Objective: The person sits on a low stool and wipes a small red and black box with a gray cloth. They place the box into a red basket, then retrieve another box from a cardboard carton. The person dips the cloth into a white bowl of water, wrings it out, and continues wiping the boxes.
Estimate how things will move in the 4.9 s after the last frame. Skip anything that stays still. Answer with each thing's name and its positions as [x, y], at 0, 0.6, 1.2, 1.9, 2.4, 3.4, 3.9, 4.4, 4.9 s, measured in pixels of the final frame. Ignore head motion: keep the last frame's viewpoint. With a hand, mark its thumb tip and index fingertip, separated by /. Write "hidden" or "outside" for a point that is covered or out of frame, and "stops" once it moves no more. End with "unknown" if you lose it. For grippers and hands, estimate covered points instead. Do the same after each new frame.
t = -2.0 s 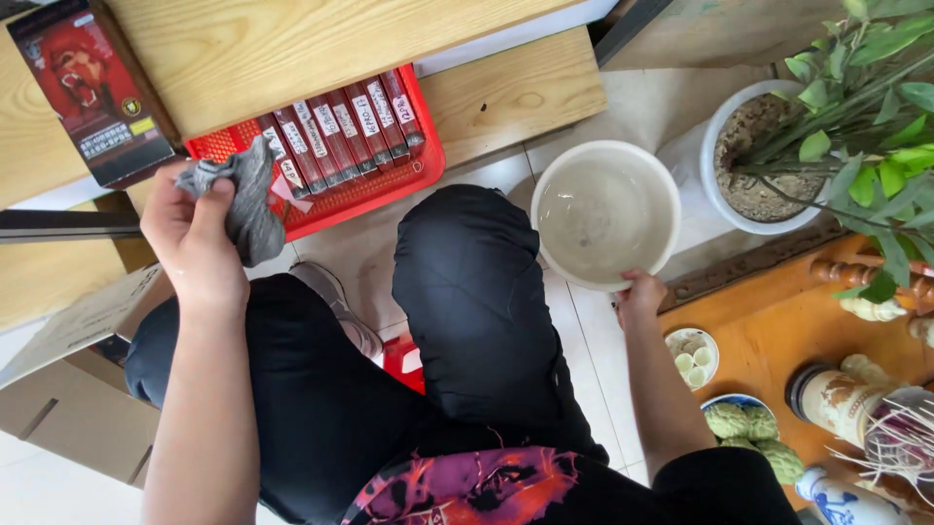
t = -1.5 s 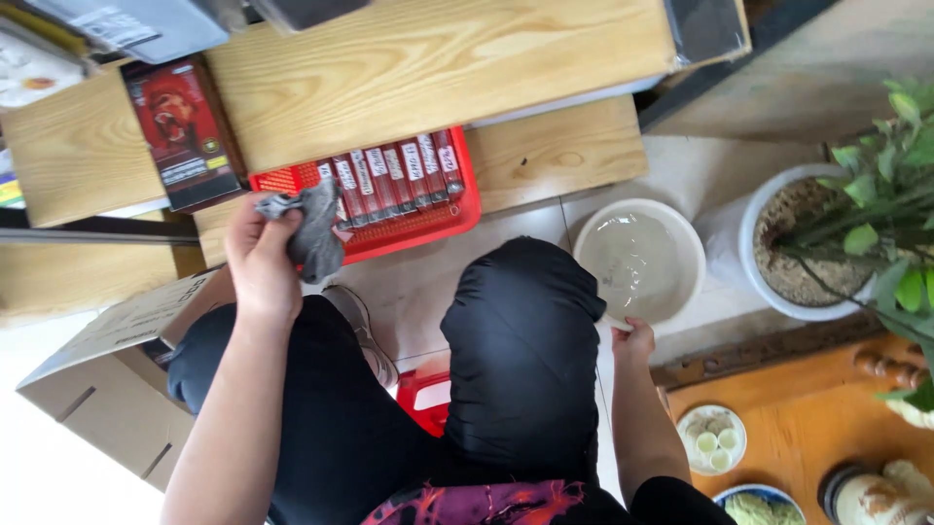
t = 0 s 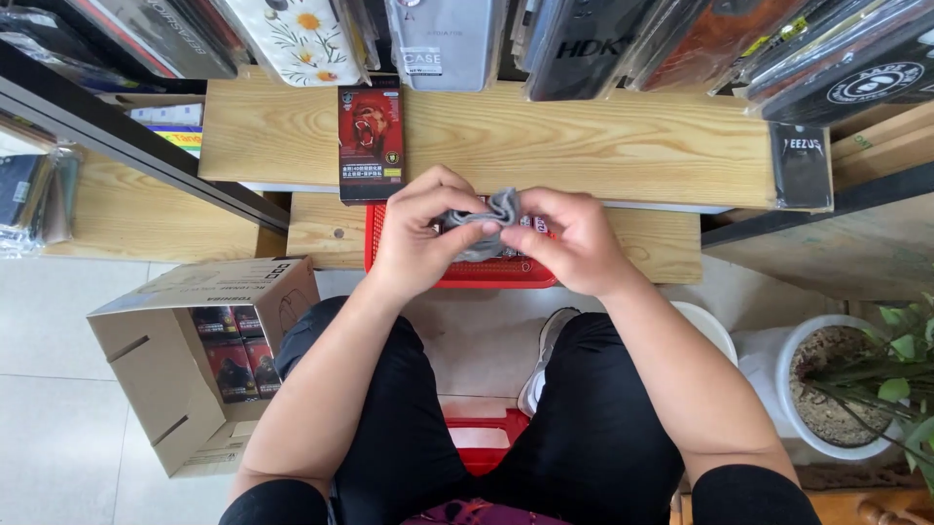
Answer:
gray cloth: [487, 226] [475, 221] [495, 217] [422, 207] [510, 274] [494, 253] [454, 234] [493, 234] [532, 183]
left hand: [495, 222]/[485, 214] [503, 212]/[476, 213] [369, 189]/[466, 180] [494, 218]/[461, 196] [523, 258]/[505, 254] [474, 203]/[453, 205] [504, 261]/[504, 265] [503, 225]/[490, 165] [548, 263]/[533, 203]
right hand: [506, 228]/[500, 202] [481, 238]/[503, 224] [604, 133]/[620, 142] [451, 299]/[425, 256] [499, 268]/[511, 271] [526, 228]/[507, 241] [463, 262]/[441, 268] [518, 213]/[494, 211] [554, 194]/[516, 169]

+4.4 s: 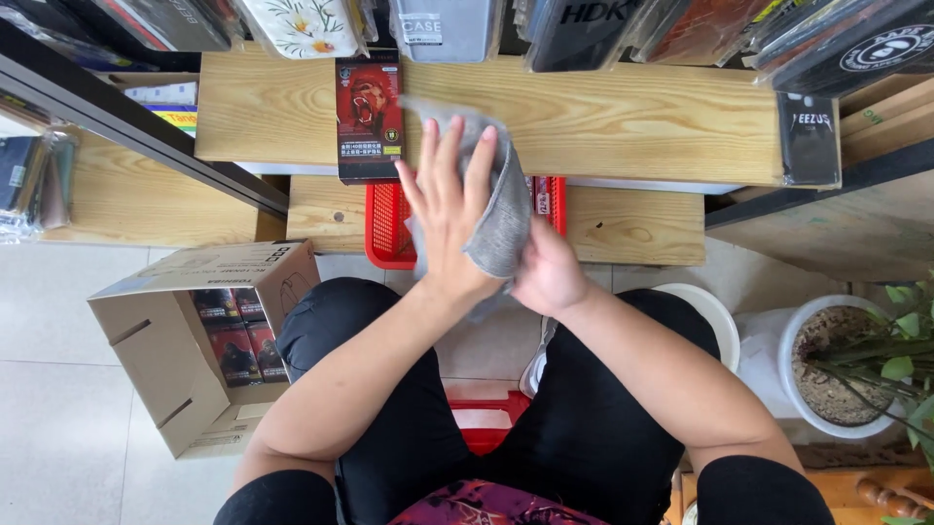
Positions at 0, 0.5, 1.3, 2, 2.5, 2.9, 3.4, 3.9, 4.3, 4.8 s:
gray cloth: [499, 204] [539, 151] [448, 158] [499, 158] [508, 148] [528, 115] [534, 135] [526, 116] [526, 124] [522, 128]
left hand: [509, 195]/[497, 130] [555, 234]/[541, 172] [375, 108]/[419, 75] [414, 138]/[402, 94] [404, 133]/[404, 116] [410, 78]/[406, 71] [440, 96]/[437, 94] [467, 171]/[472, 140] [443, 157]/[448, 149] [423, 102]/[418, 92]
right hand: [525, 183]/[501, 182] [563, 164]/[523, 138] [525, 170]/[505, 144] [617, 128]/[614, 107] [623, 138]/[624, 117] [663, 86]/[664, 92] [644, 122]/[645, 110] [572, 165]/[581, 127] [601, 160]/[598, 155] [636, 122]/[643, 108]

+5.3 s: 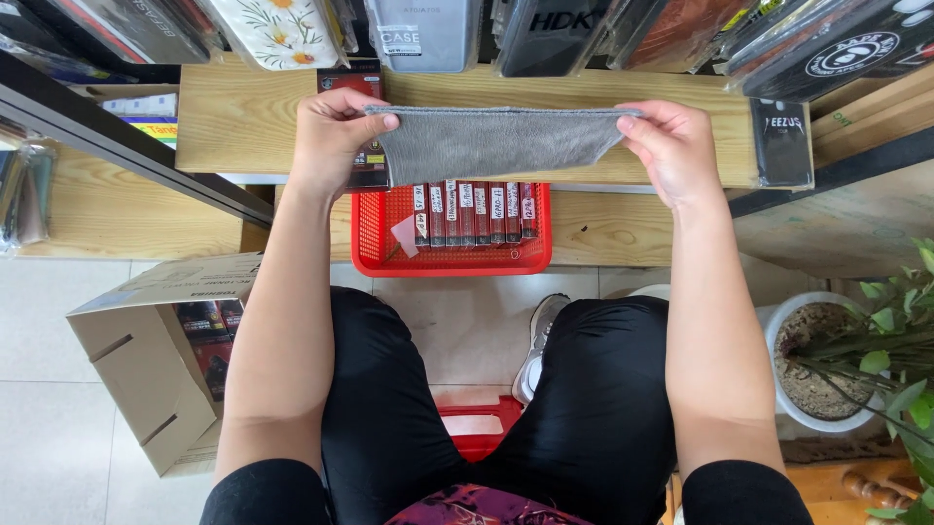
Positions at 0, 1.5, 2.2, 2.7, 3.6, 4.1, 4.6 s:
gray cloth: [499, 141] [503, 120] [509, 127] [507, 130] [517, 129] [507, 130] [515, 153]
left hand: [398, 119]/[385, 112] [403, 152]/[419, 151] [479, 117]/[485, 90] [485, 125]/[462, 78] [495, 126]/[472, 75] [445, 182]/[456, 146] [416, 154]/[423, 142]
right hand: [620, 124]/[617, 108] [598, 154]/[589, 146] [493, 129]/[491, 97] [529, 120]/[543, 90] [546, 122]/[560, 87] [580, 189]/[572, 154] [617, 163]/[619, 151]

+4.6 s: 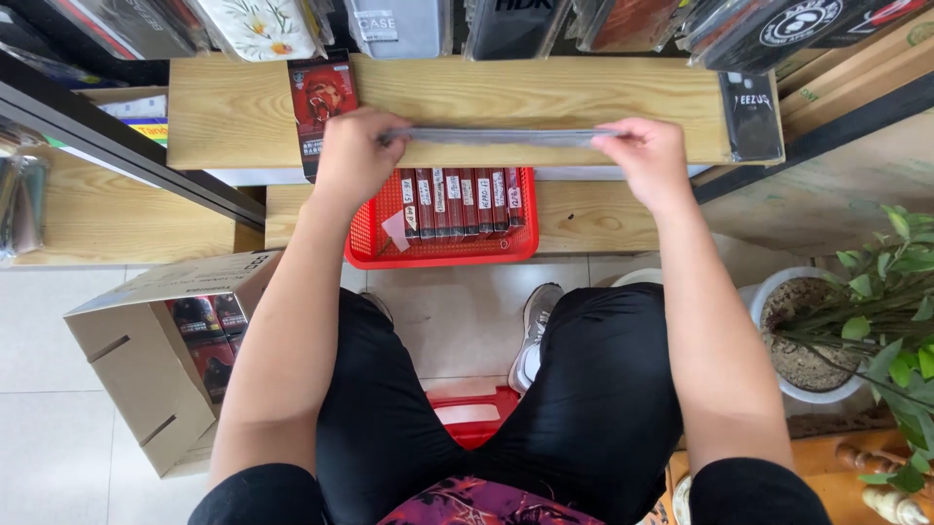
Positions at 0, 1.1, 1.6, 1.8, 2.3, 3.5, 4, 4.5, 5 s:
gray cloth: [496, 137] [472, 144] [469, 195] [464, 186] [469, 157] [454, 155] [473, 137] [474, 119] [472, 118]
left hand: [401, 142]/[407, 130] [375, 115]/[370, 124] [471, 176]/[464, 171] [467, 173]/[457, 168] [472, 179]/[457, 148] [406, 147]/[418, 137] [432, 112]/[433, 112] [446, 95]/[440, 89] [471, 120]/[450, 79]
right hand: [594, 142]/[595, 130] [574, 103]/[575, 106] [479, 171]/[480, 169] [475, 175]/[472, 171] [477, 182]/[472, 164] [511, 155]/[508, 141] [512, 119]/[509, 94] [494, 88]/[494, 77] [471, 121]/[474, 79]

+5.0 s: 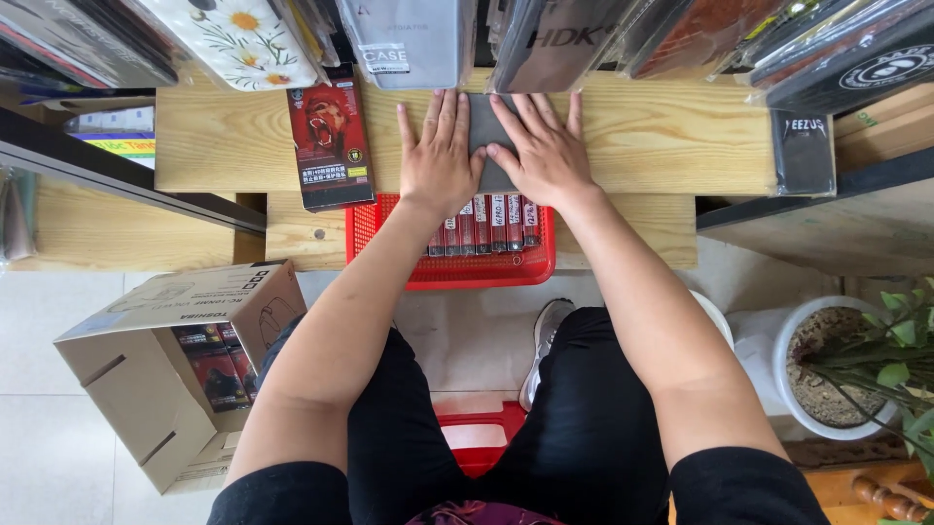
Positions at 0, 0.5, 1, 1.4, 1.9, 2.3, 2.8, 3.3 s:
gray cloth: [489, 140] [493, 136] [474, 188] [489, 251] [469, 245] [463, 196] [517, 224] [530, 217]
red and black box with roaring ape picture: [330, 143] [330, 143] [330, 143] [330, 143] [330, 143] [330, 143] [331, 138] [430, 169]
left hand: [488, 143]/[465, 94] [429, 130]/[440, 97] [471, 210]/[477, 163] [491, 236]/[492, 219] [482, 210]/[466, 199] [509, 250]/[501, 225] [322, 166]/[281, 153] [419, 208]/[406, 193]
right hand: [488, 145]/[493, 95] [456, 204]/[451, 141] [487, 186]/[493, 201] [504, 213]/[507, 212] [496, 202]/[515, 194] [505, 198]/[472, 203] [533, 206]/[527, 200] [549, 194]/[547, 195]

